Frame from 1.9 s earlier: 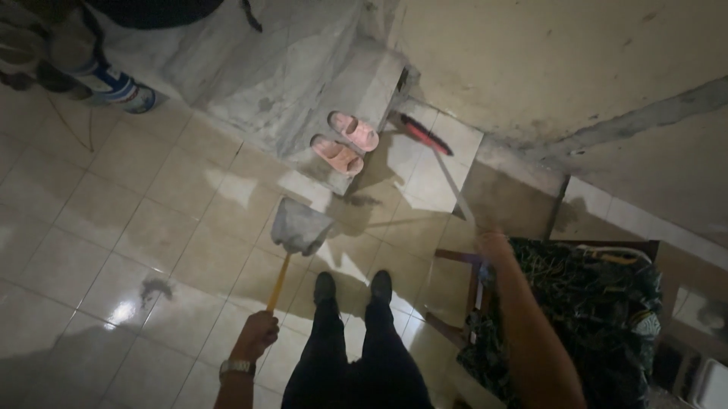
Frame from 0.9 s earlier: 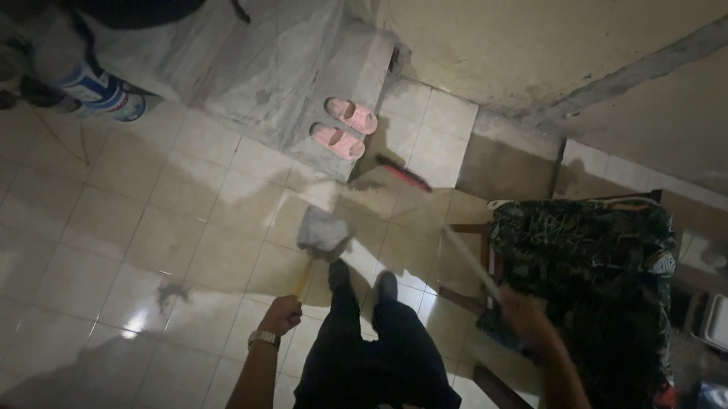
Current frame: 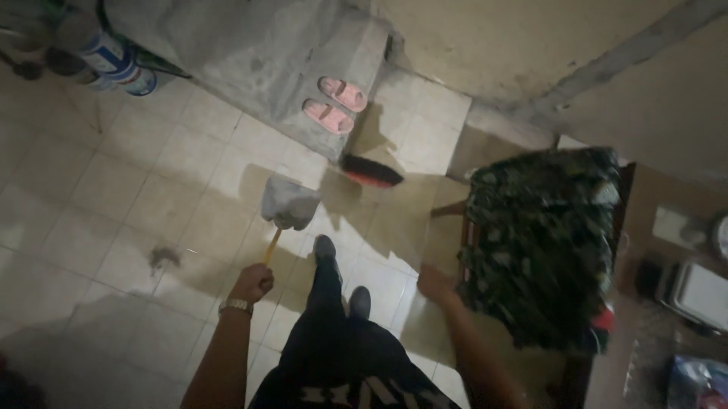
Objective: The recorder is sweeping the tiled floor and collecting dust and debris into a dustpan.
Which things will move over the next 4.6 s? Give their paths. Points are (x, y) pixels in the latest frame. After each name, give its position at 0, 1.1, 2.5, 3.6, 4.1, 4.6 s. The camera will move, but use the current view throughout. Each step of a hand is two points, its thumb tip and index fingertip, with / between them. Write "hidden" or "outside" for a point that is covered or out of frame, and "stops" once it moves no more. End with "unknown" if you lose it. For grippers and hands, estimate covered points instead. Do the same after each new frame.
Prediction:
red and black broom: (371, 173) (367, 192) (304, 196) (338, 192) (303, 194) (379, 166)
grey dustpan with yellow handle: (289, 203) (290, 237) (243, 237) (216, 252) (224, 245) (235, 243)
left hand: (270, 280)/(267, 281) (281, 311)/(275, 313) (233, 319)/(225, 322) (214, 339)/(209, 343) (222, 327)/(214, 330) (230, 318)/(225, 324)
right hand: (423, 280)/(425, 279) (443, 304)/(442, 303) (360, 312)/(354, 308) (393, 291)/(398, 286) (435, 318)/(437, 306) (460, 294)/(465, 291)

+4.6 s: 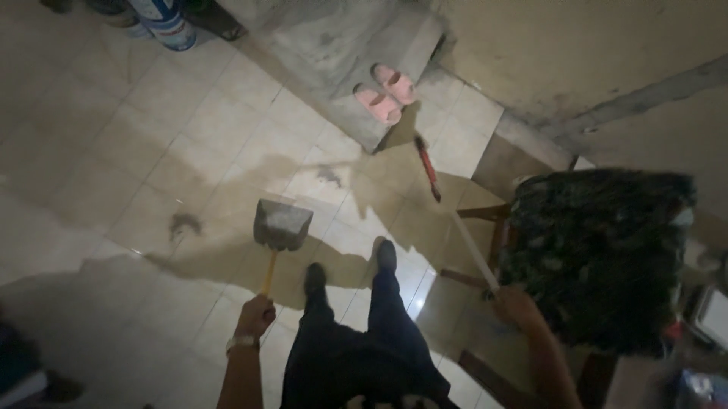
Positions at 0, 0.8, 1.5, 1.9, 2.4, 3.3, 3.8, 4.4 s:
red and black broom: (428, 168) (472, 84) (476, 88) (460, 84) (477, 100) (443, 124) (486, 77) (439, 126)
grey dustpan with yellow handle: (281, 225) (344, 200) (385, 186) (390, 188) (388, 184) (381, 189) (384, 184) (381, 191)
left hand: (271, 298)/(266, 303) (334, 277)/(331, 268) (353, 270)/(353, 264) (358, 268)/(358, 262) (358, 266)/(361, 261) (354, 267)/(351, 265) (354, 256)/(349, 257) (351, 273)/(352, 269)
right hand: (495, 299)/(497, 297) (474, 186)/(474, 184) (487, 203)/(485, 204) (477, 190)/(477, 189) (517, 220)/(509, 218) (507, 240)/(501, 238) (490, 178)/(489, 183) (501, 241)/(497, 237)

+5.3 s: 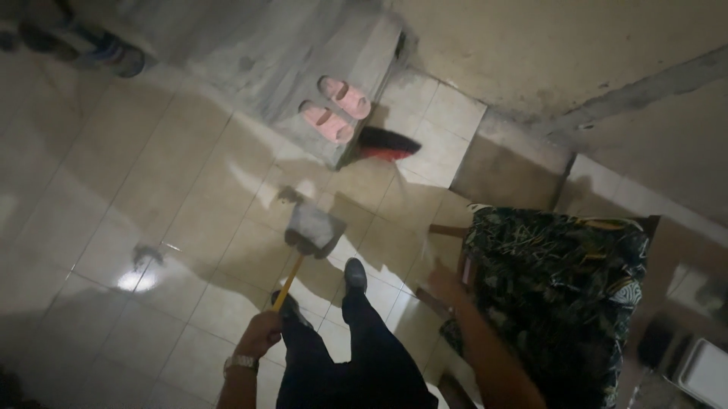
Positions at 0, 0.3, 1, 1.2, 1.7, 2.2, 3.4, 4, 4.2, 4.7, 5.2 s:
red and black broom: (387, 145) (362, 188) (357, 201) (311, 216) (347, 214) (409, 190) (233, 236) (262, 208) (305, 207) (350, 194) (345, 197)
grey dustpan with yellow handle: (314, 231) (299, 237) (251, 258) (240, 265) (229, 278) (248, 270) (194, 294) (186, 295) (200, 287) (236, 269) (229, 266)
left hand: (281, 332)/(279, 330) (269, 339)/(268, 337) (233, 359)/(227, 360) (221, 367)/(217, 369) (208, 361)/(199, 364) (227, 368)/(225, 370) (219, 380)/(214, 379) (220, 369)/(215, 374) (237, 364)/(233, 369) (280, 363)/(273, 361) (280, 373)/(274, 370)
right hand: (424, 282)/(435, 278) (444, 334)/(439, 322) (424, 308)/(420, 313) (413, 334)/(408, 340) (446, 367)/(441, 365) (448, 297)/(445, 303) (319, 300)/(320, 307) (430, 257)/(440, 257) (497, 211)/(499, 203) (537, 166)/(528, 159) (538, 188)/(536, 188)

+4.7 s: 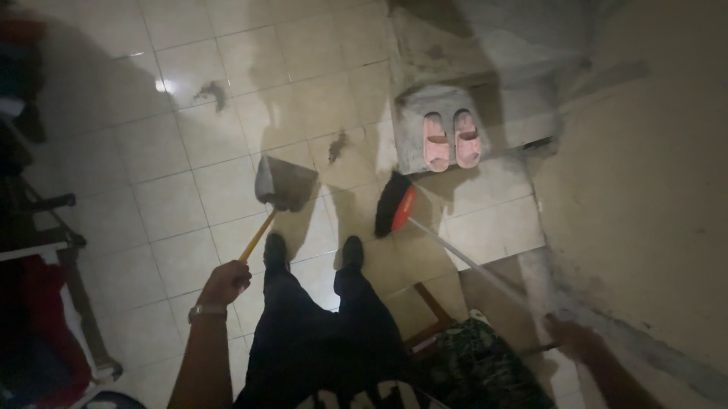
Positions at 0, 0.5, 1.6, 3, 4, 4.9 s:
red and black broom: (397, 206) (390, 203) (355, 145) (336, 130) (298, 101) (136, 47)
grey dustpan with yellow handle: (286, 183) (282, 176) (279, 173) (264, 181) (218, 178) (165, 139)
left hand: (251, 277)/(248, 270) (245, 284)/(244, 278) (251, 288)/(252, 285) (251, 300)/(250, 299) (235, 263)/(229, 266) (208, 205)/(204, 210)
right hand: (549, 330)/(547, 317) (530, 342)/(527, 340) (512, 260)/(513, 248) (475, 219)/(470, 212) (457, 115)/(453, 113) outside

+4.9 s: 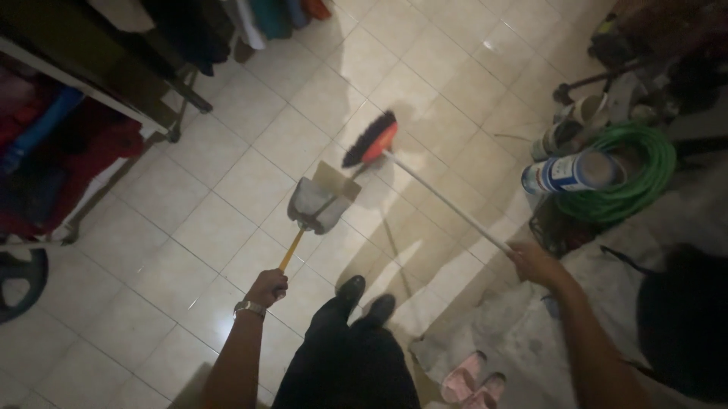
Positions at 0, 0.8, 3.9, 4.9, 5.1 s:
red and black broom: (372, 141) (363, 135) (366, 125) (370, 143) (352, 147)
grey dustpan with yellow handle: (317, 204) (283, 186) (292, 138) (318, 161) (315, 159)
left hand: (288, 277)/(282, 278) (278, 260)/(276, 262) (265, 132)/(256, 137) (296, 176)/(291, 188) (296, 183)/(296, 190)
right hand: (509, 256)/(506, 256) (492, 229)/(485, 217) (371, 211)/(382, 198) (382, 268)/(390, 259) (381, 285)/(391, 271)

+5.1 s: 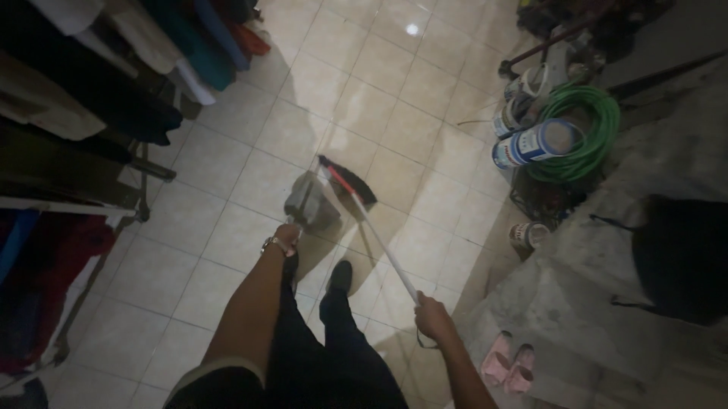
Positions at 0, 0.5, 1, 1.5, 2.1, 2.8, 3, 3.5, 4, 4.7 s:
red and black broom: (347, 183) (342, 152) (360, 182) (377, 133) (384, 155) (361, 158) (344, 164) (324, 172) (333, 157) (347, 164)
grey dustpan with yellow handle: (311, 201) (303, 209) (305, 211) (316, 207) (320, 193) (326, 196) stops
left hand: (299, 230)/(301, 237) (292, 240)/(295, 248) (299, 237)/(299, 241) (306, 230)/(310, 235) (316, 210)/(318, 215) (313, 198)/(309, 203) (314, 200)/(307, 202) (319, 197)/(308, 199) (320, 199)/(314, 202) (322, 207)/(319, 205)
right hand: (417, 309)/(420, 291) (443, 243)/(450, 260) (483, 301)/(481, 284) (497, 342)/(502, 324) (485, 341)/(489, 330) (460, 312)/(464, 301) (460, 312)/(464, 304) (481, 335)/(478, 326) (461, 302)/(464, 291) (469, 323)/(472, 311)

